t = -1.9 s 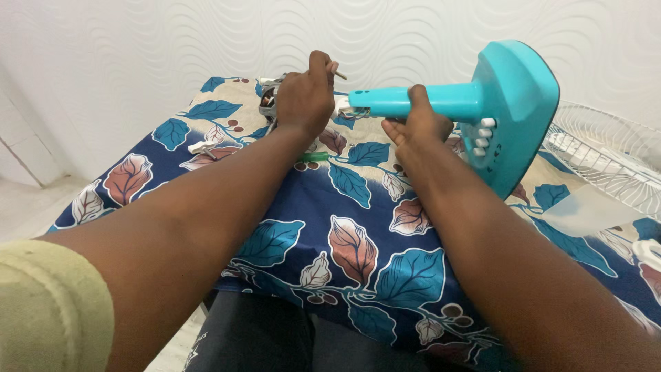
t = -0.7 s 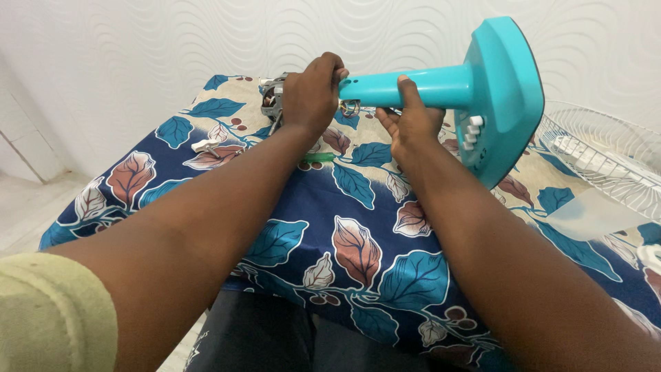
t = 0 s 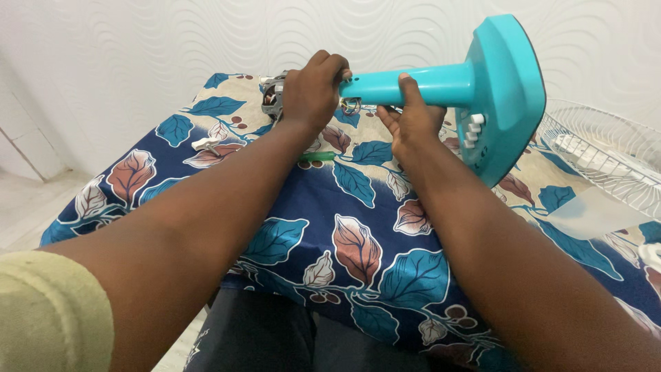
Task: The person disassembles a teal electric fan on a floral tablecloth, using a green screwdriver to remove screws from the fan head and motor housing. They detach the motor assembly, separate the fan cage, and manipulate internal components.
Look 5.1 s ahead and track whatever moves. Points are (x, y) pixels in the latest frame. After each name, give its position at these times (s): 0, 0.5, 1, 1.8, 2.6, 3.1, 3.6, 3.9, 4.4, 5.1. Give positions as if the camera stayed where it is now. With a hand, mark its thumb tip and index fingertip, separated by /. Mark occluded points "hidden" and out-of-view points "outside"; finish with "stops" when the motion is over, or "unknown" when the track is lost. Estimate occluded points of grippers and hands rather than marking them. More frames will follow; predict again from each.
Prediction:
grey metal fan motor: (275, 95) (274, 95) (288, 98) stops
left hand: (345, 71)/(345, 71) (349, 81)/(351, 81) (372, 116)/(362, 99) (379, 150)/(373, 137) (378, 151)/(370, 143) (374, 141)/(365, 144) (333, 105)/(345, 103) (328, 104)/(341, 99) (330, 91)/(340, 99) (333, 88)/(345, 96)

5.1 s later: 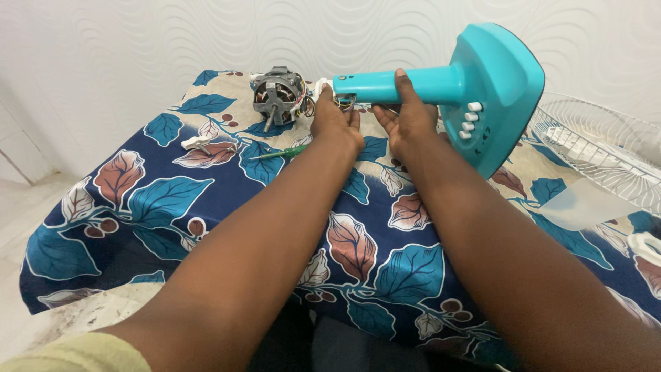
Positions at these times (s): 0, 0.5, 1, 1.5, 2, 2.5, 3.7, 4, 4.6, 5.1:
green screwdriver: (285, 153) (285, 153) (285, 153) (283, 154) (379, 36) (384, 26) (354, 34) (351, 32) (352, 40) (345, 38)
left hand: (324, 85)/(336, 94) (321, 82)/(334, 88) (313, 109)/(332, 77) (302, 95)/(336, 89) (307, 78)/(336, 86) (334, 81)/(344, 88) (340, 85)/(349, 93) stops
right hand: (400, 73)/(401, 87) (392, 78)/(380, 115) (297, 121)/(302, 109) (304, 148)/(292, 149) (368, 43)/(366, 44) (370, 34)/(371, 25) (348, 21)/(348, 26) (343, 34)/(349, 5) (342, 25)/(348, 14) (338, 27)/(341, 13)

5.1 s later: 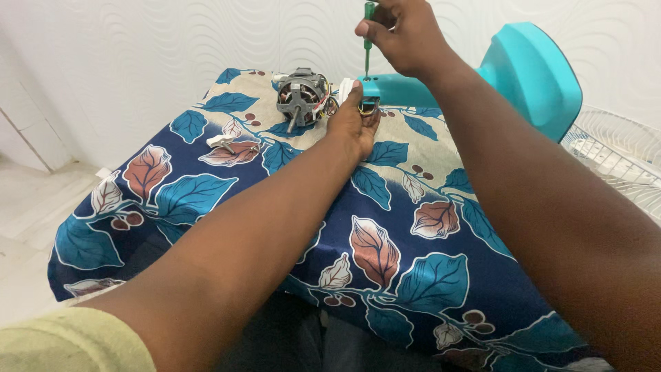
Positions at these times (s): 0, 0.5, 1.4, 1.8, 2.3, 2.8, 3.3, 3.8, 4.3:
right hand: (360, 26)/(364, 11) (360, 30)/(363, 9) (364, 25)/(364, 10) (364, 24)/(361, 2) (363, 21)/outside (354, 36)/(353, 1) (366, 36)/outside (369, 34)/outside (361, 31)/(358, 0)

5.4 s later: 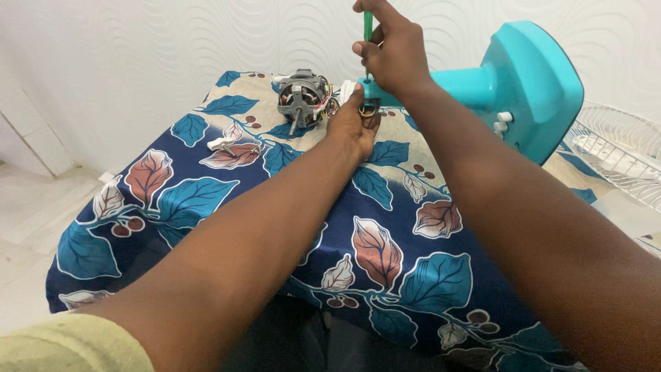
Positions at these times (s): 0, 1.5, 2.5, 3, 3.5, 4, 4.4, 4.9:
green screwdriver: (368, 41) (371, 41) (396, 54) (426, 92) (411, 123) (407, 132) stops
left hand: (359, 85)/(364, 92) (358, 86)/(363, 93) (357, 81)/(365, 90) (356, 84)/(361, 90) (355, 85)/(361, 91) (361, 92)/(367, 118) (331, 44)/(328, 55) (285, 71)/(279, 89)
right hand: (357, 45)/(357, 5) (361, 40)/(368, 37) (383, 48)/(396, 44) (416, 78)/(406, 99) (409, 76)/(405, 88) stops

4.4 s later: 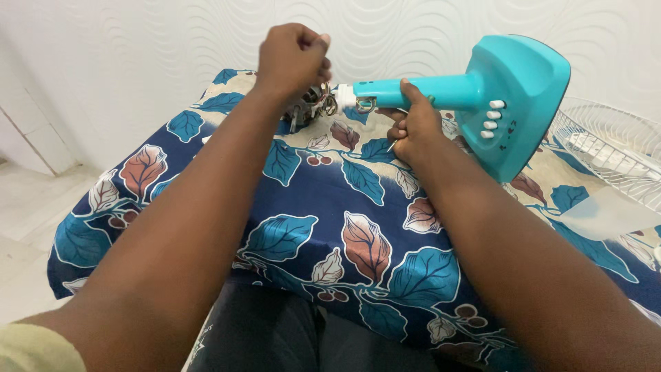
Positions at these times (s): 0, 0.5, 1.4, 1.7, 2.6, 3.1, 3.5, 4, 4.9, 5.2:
teal fan stand with base: (485, 95) (486, 94) (489, 75) (489, 75) (491, 77) (498, 69) (506, 71) stops
grey metal fan motor: (302, 103) (301, 96) (304, 87) (305, 90) (308, 92) (305, 66) (306, 60) stops
green screwdriver: (403, 133) (405, 133) (413, 118) (413, 119) (414, 118) (418, 108) (423, 105) (431, 89) stops
left hand: (326, 42)/(324, 53) (282, 70)/(276, 87) (294, 87)/(288, 75) (297, 86)/(289, 79) (307, 83)/(303, 101) (301, 71)/(291, 60) (305, 85)/(288, 41) (307, 82)/(287, 43) (305, 88)/(283, 43) (305, 67)/(300, 42)
right hand: (405, 81)/(400, 91) (406, 79)/(400, 91) (406, 73)/(416, 79) (407, 71)/(415, 79) (408, 75)/(412, 83) (414, 63)/(421, 68) (422, 59)/(427, 66) (421, 59)/(420, 67) (430, 56)/(416, 71) (430, 56)/(417, 69)

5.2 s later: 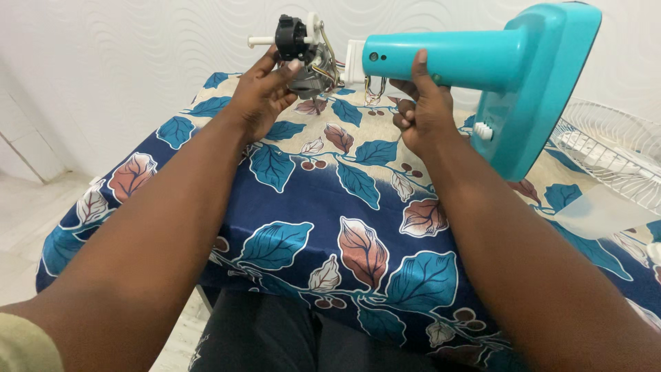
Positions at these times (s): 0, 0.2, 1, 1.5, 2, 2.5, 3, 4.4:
teal fan stand with base: (503, 66) (505, 66) (515, 65) (520, 58) (528, 41) (511, 67) (495, 82) (501, 85)
grey metal fan motor: (303, 61) (305, 62) (313, 68) (313, 59) (308, 81) (324, 107) (329, 109) (330, 106)
green screwdriver: (433, 86) (422, 107) (427, 108) (433, 98) (442, 77) (438, 103) (428, 112) (427, 149)
left hand: (297, 66)/(292, 41) (299, 67)/(293, 48) (311, 93)/(299, 46) (299, 62)/(300, 53) (284, 46)/(291, 97) (307, 76)/(296, 113) (311, 80)/(299, 107) (313, 75)/(304, 107)
right hand: (426, 51)/(414, 65) (438, 50)/(419, 64) (436, 47)/(429, 62) (441, 46)/(437, 54) (437, 35)/(439, 42) (426, 56)/(427, 80) (417, 79)/(419, 95) (427, 127)/(447, 123)

